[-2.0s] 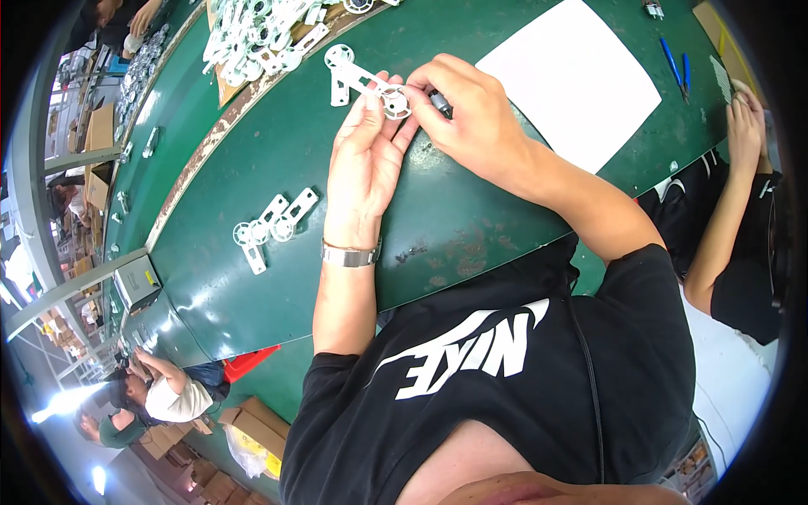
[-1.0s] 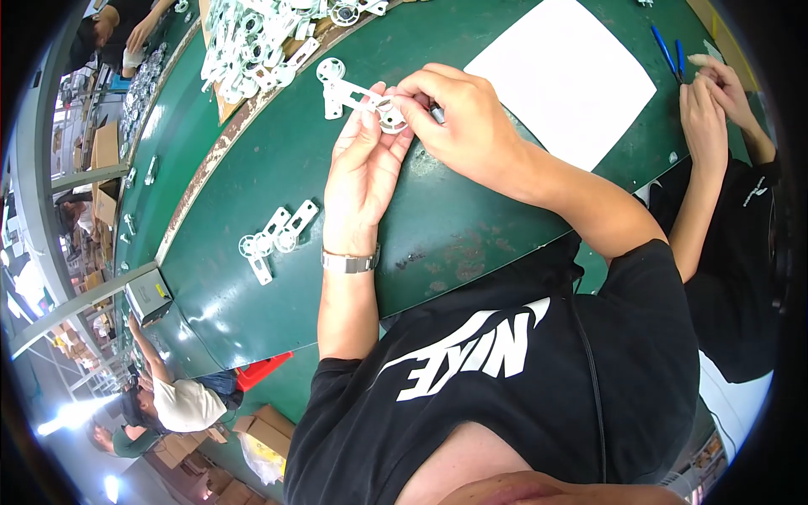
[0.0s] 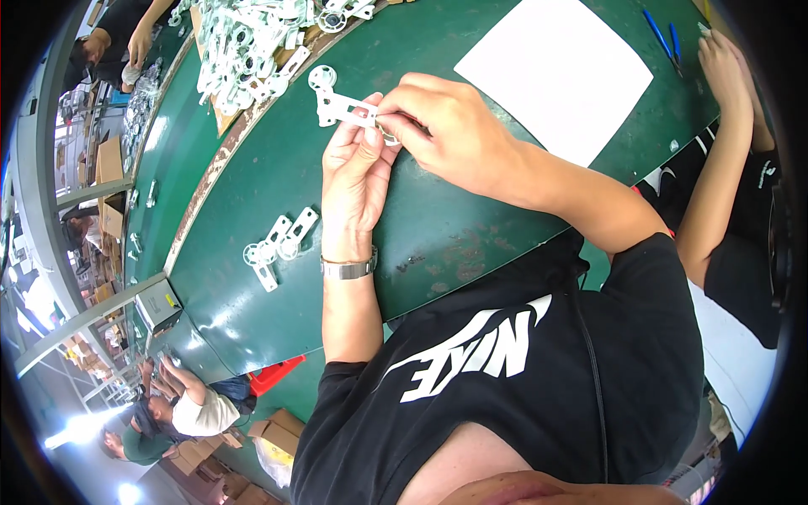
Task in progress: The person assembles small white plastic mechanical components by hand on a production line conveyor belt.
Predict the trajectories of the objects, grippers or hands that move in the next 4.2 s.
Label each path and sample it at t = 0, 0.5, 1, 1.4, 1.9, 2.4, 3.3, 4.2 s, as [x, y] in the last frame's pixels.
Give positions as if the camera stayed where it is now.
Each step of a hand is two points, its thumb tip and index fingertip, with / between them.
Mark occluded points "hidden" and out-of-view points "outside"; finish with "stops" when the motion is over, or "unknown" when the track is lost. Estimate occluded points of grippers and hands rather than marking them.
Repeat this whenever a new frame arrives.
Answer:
white plastic arm with round head: [365, 117] [371, 117] [380, 122] [375, 119] [383, 125] [365, 116] [357, 117] [346, 132]
small black motor with wires: hidden hidden [431, 129] [414, 154] [411, 151] [397, 124] [384, 115] [374, 121]
left hand: [372, 128]/[371, 96] [389, 129]/[371, 102] [400, 136]/[378, 105] [394, 133]/[372, 102] [398, 138]/[378, 104] [384, 133]/[365, 103] [378, 132]/[357, 99] [375, 142]/[346, 113]
right hand: [391, 127]/[386, 108] [414, 110]/[402, 89] [447, 129]/[440, 118] [418, 128]/[410, 122] [413, 173]/[423, 133] [405, 124]/[395, 110] [394, 123]/[383, 107] [384, 123]/[377, 112]

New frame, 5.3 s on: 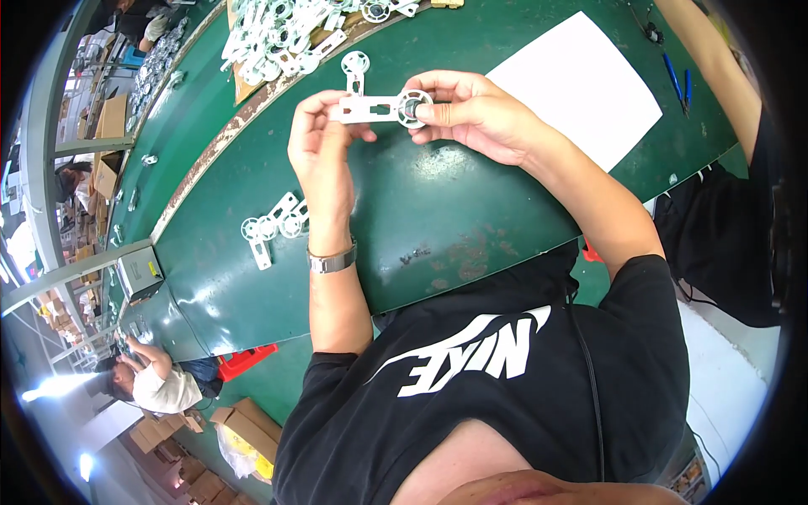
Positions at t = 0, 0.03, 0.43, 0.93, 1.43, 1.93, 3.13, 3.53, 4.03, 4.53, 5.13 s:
small black motor with wires: [413, 109] [413, 107] [420, 105] [420, 97] [424, 96] [421, 96] hidden hidden hidden hidden hidden
white plastic arm with round head: [355, 74] [355, 74] [355, 74] [355, 74] [355, 74] [355, 74] [374, 70] [368, 84] [391, 98] hidden hidden
left hand: [349, 110]/[348, 94] [340, 109]/[348, 97] [386, 110]/[383, 106] [379, 106]/[378, 100] [392, 111]/[383, 100] [377, 106]/[377, 101] [342, 92]/[340, 80] [327, 101]/[346, 85] [342, 96]/[354, 89] outside/[248, 2] [293, 203]/[289, 170]
right hand: [421, 109]/[401, 98] [421, 108]/[402, 96] [423, 105]/[408, 95] [423, 90]/[405, 86] [420, 92]/[404, 94] [415, 103]/[403, 100] [601, 13]/[601, 1] [632, 12]/[637, 15] outside [444, 73]/[447, 73] [438, 81]/[441, 80]

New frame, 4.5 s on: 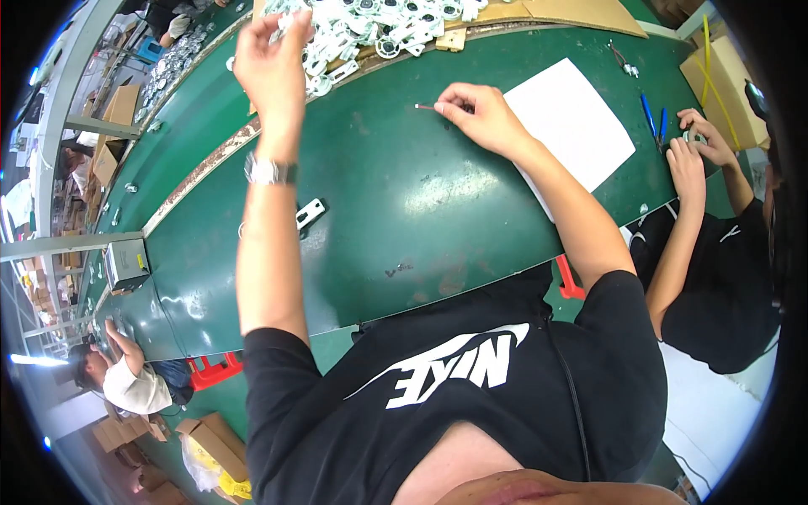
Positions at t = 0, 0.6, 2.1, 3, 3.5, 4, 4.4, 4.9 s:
white plastic arm with round head: [307, 215] [307, 215] [370, 135] stops
small black motor with wires: [465, 109] [458, 114] hidden hidden hidden hidden hidden [425, 142]
left hand: [301, 17]/[284, 18] [291, 208]/[292, 178] [365, 122]/[371, 129] [379, 128]/[380, 133] [381, 132]/[382, 141] [380, 128]/[384, 137] [376, 130]/[380, 142] [376, 127]/[388, 141]
right hand: [439, 106]/[442, 107] [433, 112]/[436, 112] [414, 149]/[398, 138] [408, 148]/[408, 143] [405, 157]/[413, 156] [401, 147]/[402, 142] [397, 151]/[400, 139] [405, 146]/[395, 118]

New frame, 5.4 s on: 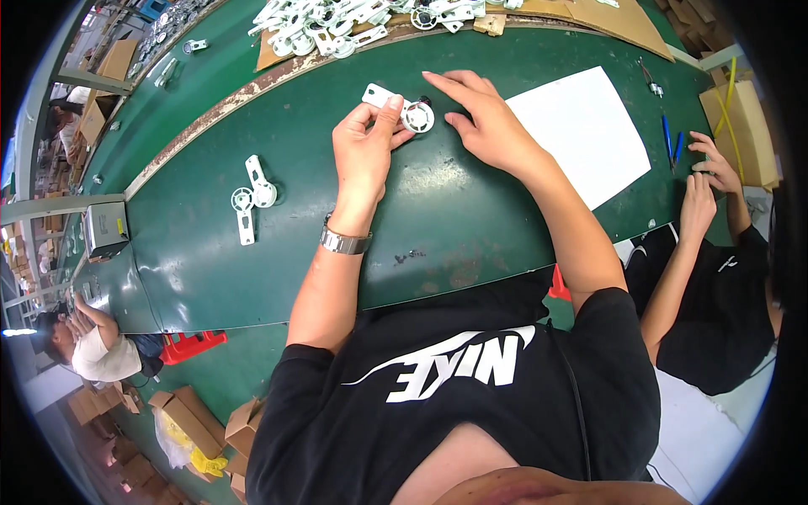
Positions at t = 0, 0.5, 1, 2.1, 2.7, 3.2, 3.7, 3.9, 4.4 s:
white plastic arm with round head: [398, 107] [397, 112] [387, 107] [403, 110] [411, 109] [418, 111] [415, 110] [406, 107] [420, 66]
small black motor with wires: [425, 102] [435, 128] [430, 127] [427, 121] [436, 119] [441, 118] [440, 112] [432, 111] [442, 69]
left hand: [392, 99]/[401, 112] [397, 101]/[402, 113] [393, 100]/[394, 107] [412, 107]/[403, 100] [411, 101]/[402, 79] [419, 109]/[413, 86] [414, 108]/[405, 84] [405, 106]/[397, 82] [284, 127]/[263, 136]
right hand: [449, 118]/[430, 82] [448, 127]/[426, 104] [429, 139]/[426, 117] [433, 131]/[436, 117] [434, 121]/[428, 109] [433, 116]/[425, 110] [433, 114]/[426, 102] [432, 107]/[414, 104] [427, 56]/[439, 71]

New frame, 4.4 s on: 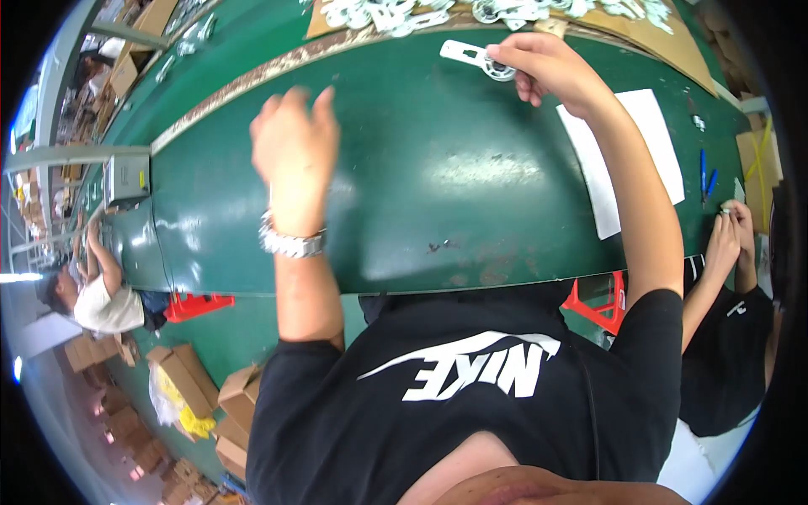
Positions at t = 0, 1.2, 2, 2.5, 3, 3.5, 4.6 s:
white plastic arm with round head: hidden [468, 98] [468, 100] [462, 102] [464, 96] [437, 86] [453, 91]
small black motor with wires: [698, 121] hidden hidden hidden [679, 93] [524, 60] [515, 114]
left hand: [332, 97]/[307, 105] [462, 85]/[464, 93] [460, 89]/[463, 96] [460, 88]/[463, 98] [457, 84]/[463, 86] [435, 73]/[444, 79] [434, 72]/[442, 85]
right hand: [488, 49]/[496, 66] [649, 78]/[654, 74] [666, 92]/[686, 104] [685, 104]/[687, 105] [687, 77]/[680, 77] [530, 61]/[523, 57] [484, 108]/[491, 106]

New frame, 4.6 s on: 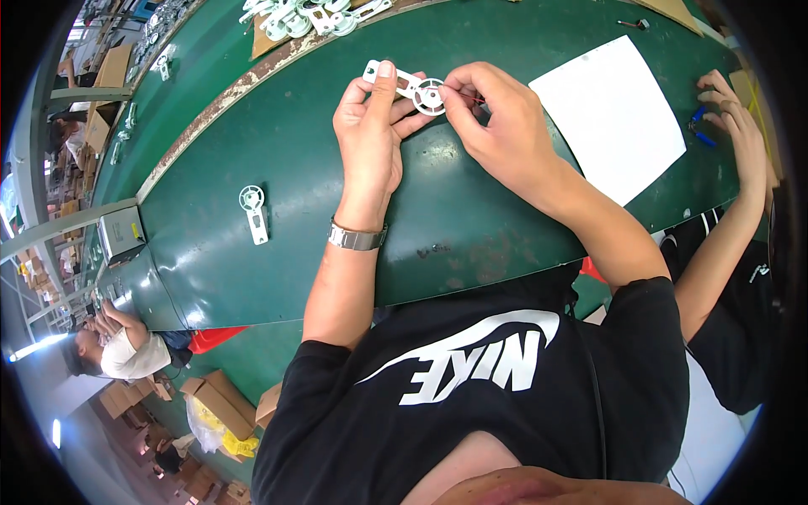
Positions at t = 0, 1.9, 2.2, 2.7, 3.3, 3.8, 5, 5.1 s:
white plastic arm with round head: [405, 85] [420, 96] [419, 93] [409, 88] [402, 84] [406, 82] [420, 90] [417, 87]
small black motor with wires: [476, 100] [455, 113] [447, 105] [439, 97] [433, 85] [436, 85] [446, 90] [444, 87]
left hand: [383, 67]/[397, 78] [423, 80]/[412, 106] [427, 81]/[417, 100] [402, 76]/[403, 93] [394, 76]/[397, 84] [390, 78]/[393, 78] [420, 89]/[410, 99] [412, 90]/[403, 95]
right hand: [446, 95]/[454, 90] [459, 129]/[467, 116] [451, 119]/[453, 101] [449, 105]/[451, 89] [443, 98]/[442, 79] [444, 86]/[433, 71] [445, 90]/[432, 77] [448, 87]/[429, 77]

